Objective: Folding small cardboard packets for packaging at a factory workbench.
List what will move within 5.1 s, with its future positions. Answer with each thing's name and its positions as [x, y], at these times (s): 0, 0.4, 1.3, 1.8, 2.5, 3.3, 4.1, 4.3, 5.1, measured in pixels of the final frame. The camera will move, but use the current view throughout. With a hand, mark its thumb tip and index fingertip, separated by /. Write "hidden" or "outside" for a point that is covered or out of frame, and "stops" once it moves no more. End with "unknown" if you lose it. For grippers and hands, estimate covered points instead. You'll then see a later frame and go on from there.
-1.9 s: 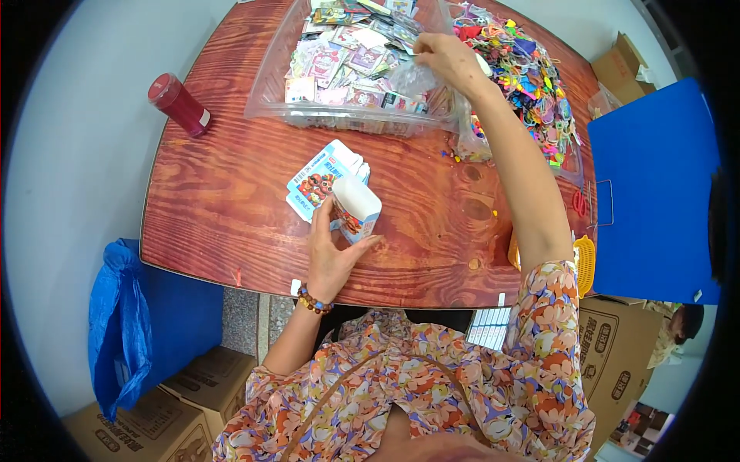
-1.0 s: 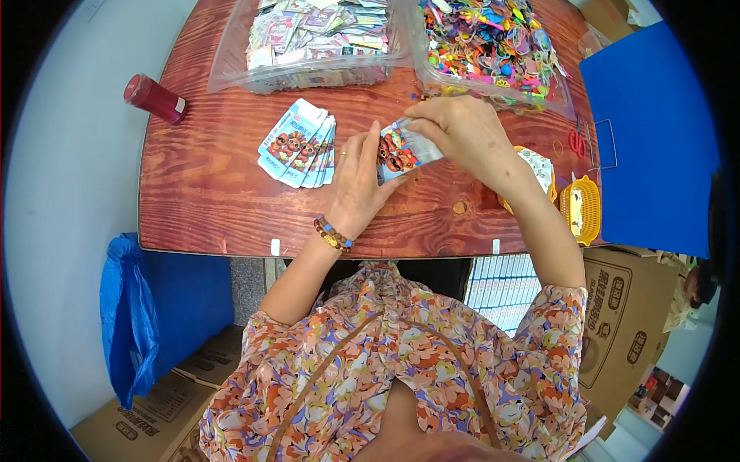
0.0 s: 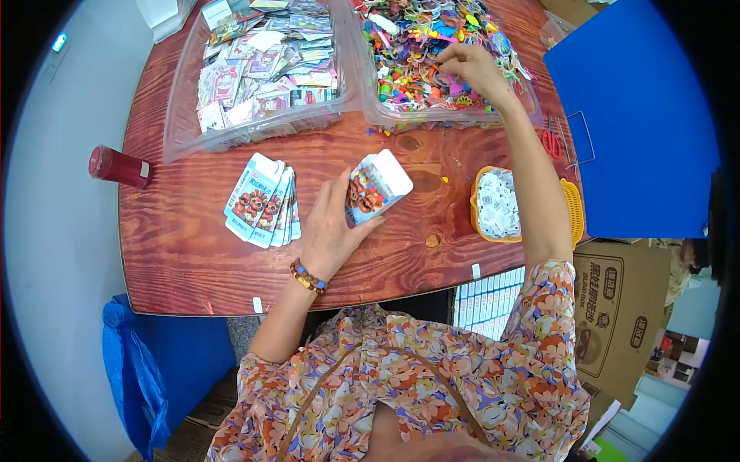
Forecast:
blue cartoon-printed cardboard packet: [373, 188] [399, 158] [378, 183] [381, 193] [386, 193] [399, 205] [415, 220] [426, 231] [444, 238]
small pink plastic toy: [453, 84] [426, 127] hidden hidden hidden hidden hidden hidden hidden
small green plastic toy: hidden hidden hidden hidden [425, 120] [409, 204] hidden hidden hidden
left hand: [378, 219]/[350, 169] [400, 191]/[373, 136] [385, 214]/[357, 164] [385, 223]/[358, 173] [390, 225]/[365, 174] [399, 234]/[377, 182] [415, 252]/[401, 196] [419, 258]/[411, 204] [434, 265]/[431, 211]
right hand: [440, 69]/[435, 65] [422, 95]/[419, 78] [379, 85]/[392, 88] [405, 82]/[418, 86] [439, 94]/[448, 99] [504, 177]/[498, 160] [499, 214]/[501, 194] [504, 219]/[507, 211] [489, 216]/[493, 208]

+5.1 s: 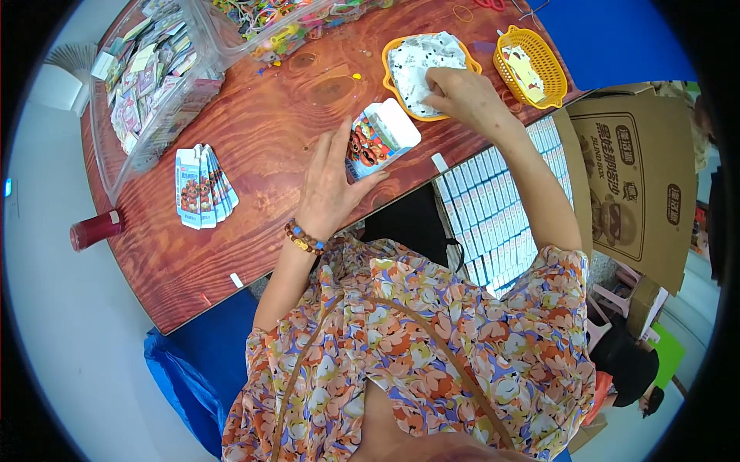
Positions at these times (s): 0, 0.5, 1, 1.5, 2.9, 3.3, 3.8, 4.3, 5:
blue cartoon-printed cardboard packet: [377, 140] [378, 130] [389, 122] [390, 114] [356, 123] [342, 121] [326, 119] [324, 152] [331, 174]
small white sachet: hidden [456, 78] [418, 99] [408, 87] [366, 106] [349, 102] [324, 103] hidden hidden
left hand: [380, 173]/[347, 117] [382, 167]/[348, 106] [393, 154]/[364, 92] [398, 149]/[365, 89] [369, 156]/[325, 103] [364, 152]/[310, 104] [350, 142]/[299, 109] [315, 157]/[295, 128] [322, 173]/[303, 143]
right hand: [432, 95]/[436, 85] [456, 73]/[453, 74] [419, 99]/[415, 94] [419, 113]/[406, 99] [372, 105]/[367, 101] [359, 109]/[353, 96] [338, 129]/[343, 100] [342, 126]/[329, 114] [335, 133]/[326, 131]

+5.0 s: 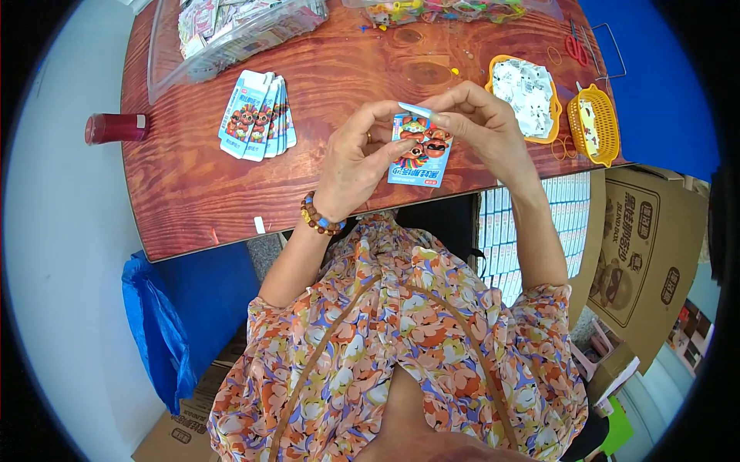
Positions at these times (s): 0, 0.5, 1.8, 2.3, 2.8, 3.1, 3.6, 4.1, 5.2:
blue cartoon-printed cardboard packet: [421, 149] [425, 157] [438, 175] [435, 180] [432, 177] [437, 166] [446, 172] [531, 311] [483, 316]
left hand: [410, 145]/[402, 110] [417, 153]/[401, 107] [430, 170]/[428, 122] [431, 172]/[427, 125] [429, 166]/[425, 127] [427, 158]/[426, 126] [431, 166]/[432, 140] [443, 189]/[456, 156] [366, 160]/[372, 132]
right hand: [442, 114]/[432, 108] [444, 129]/[430, 119] [452, 146]/[449, 142] [448, 151]/[449, 145] [447, 157]/[440, 143] [455, 159]/[451, 131] [470, 163]/[468, 137] [534, 304]/[536, 306] [487, 310]/[491, 302]

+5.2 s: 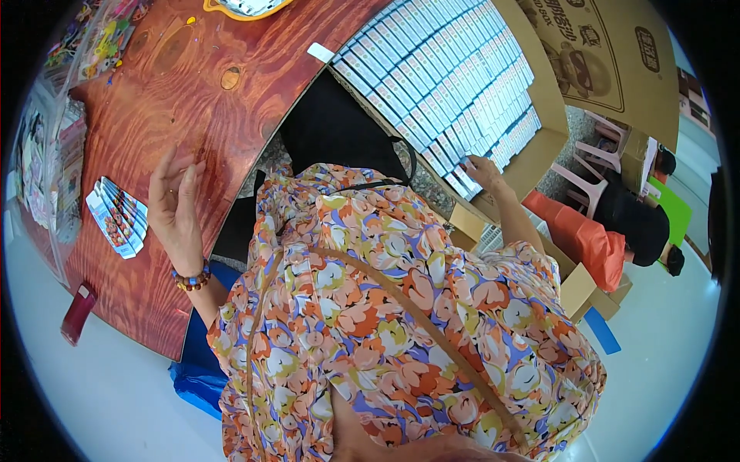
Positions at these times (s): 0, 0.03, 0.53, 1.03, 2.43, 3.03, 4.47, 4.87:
blue cartoon-printed cardboard packet: [110, 219] [110, 219] [110, 219] [110, 219] [198, 135] [202, 132] [231, 144] [228, 145]
left hand: [187, 173]/[174, 146] [188, 173]/[175, 146] [194, 170]/[181, 144] [180, 184]/[166, 172] [208, 173]/[142, 165] [192, 159]/[148, 153] [209, 173]/[161, 154] [206, 170]/[152, 155]
right hand: [466, 170]/[466, 159] [466, 171]/[466, 160] [499, 134]/[489, 136] [523, 128]/[512, 121] [168, 130]/[155, 113] [193, 115]/[176, 107] [172, 129]/[163, 135] [185, 133]/[168, 134]

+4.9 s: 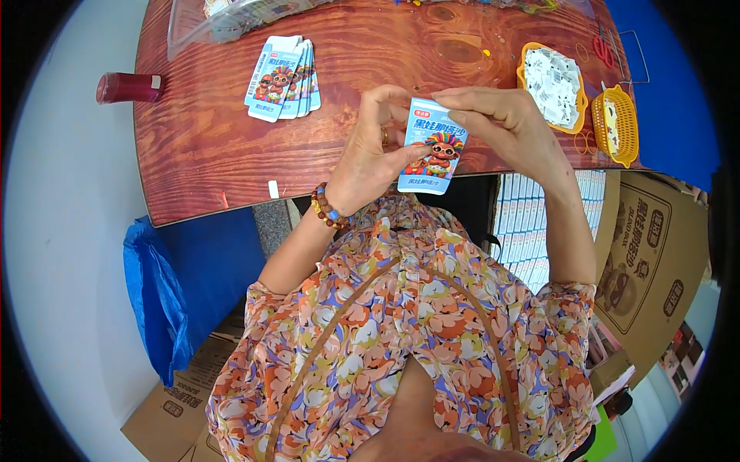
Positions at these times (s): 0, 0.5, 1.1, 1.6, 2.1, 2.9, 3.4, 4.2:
blue cartoon-printed cardboard packet: [431, 147] [433, 150] [410, 117] [309, 64] [292, 92] [322, 84] [353, 53] [401, 64]
purple wrapped card: hidden hidden hidden hidden hidden outside outside [401, 50]
left hand: [428, 149]/[408, 93] [428, 150]/[424, 109] [390, 105]/[377, 74] [337, 78]/[274, 52] [312, 100]/[257, 77] [338, 106]/[282, 73] [358, 80]/[305, 40] [404, 92]/[370, 39]
right hand: [457, 120]/[441, 103] [457, 128]/[447, 106] [434, 83]/[425, 78] [331, 58]/[319, 63] outside outside outside outside

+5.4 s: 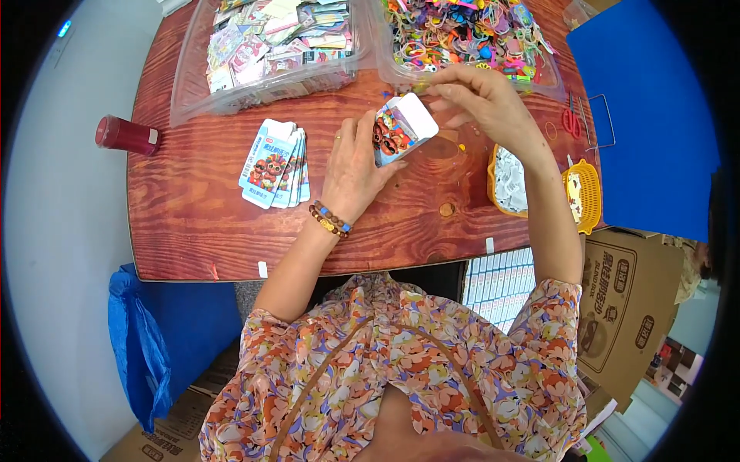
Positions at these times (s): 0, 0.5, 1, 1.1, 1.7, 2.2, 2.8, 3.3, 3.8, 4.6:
blue cartoon-printed cardboard packet: [399, 131] [399, 152] [390, 155] [391, 155] [396, 158] [402, 156] [439, 193] [442, 194] [443, 195] [473, 193]
purple wrapped card: [401, 122] [401, 144] [393, 147] [394, 147] [399, 151] [406, 148] hidden hidden hidden hidden
small pale plastic trinket: hidden hidden hidden hidden [459, 53] [433, 115] hidden hidden hidden hidden
small white sachet: hidden hidden hidden hidden hidden hidden hidden hidden [516, 168] [494, 184]
left hand: [397, 166]/[375, 112] [398, 185]/[377, 131] [391, 187]/[368, 136] [393, 188]/[369, 136] [394, 191]/[372, 139] [400, 190]/[380, 137] [433, 221]/[425, 169] [436, 224]/[430, 172] [436, 225]/[432, 172] [462, 222]/[467, 167]
right hand: [440, 88]/[426, 85] [455, 46]/[452, 47] [456, 54]/[453, 50] [453, 54]/[451, 51] [458, 52]/[463, 58] [446, 111]/[443, 115] [514, 181]/[519, 170] [526, 178]/[523, 177] [519, 169]/[522, 166] [499, 195]/[496, 183]

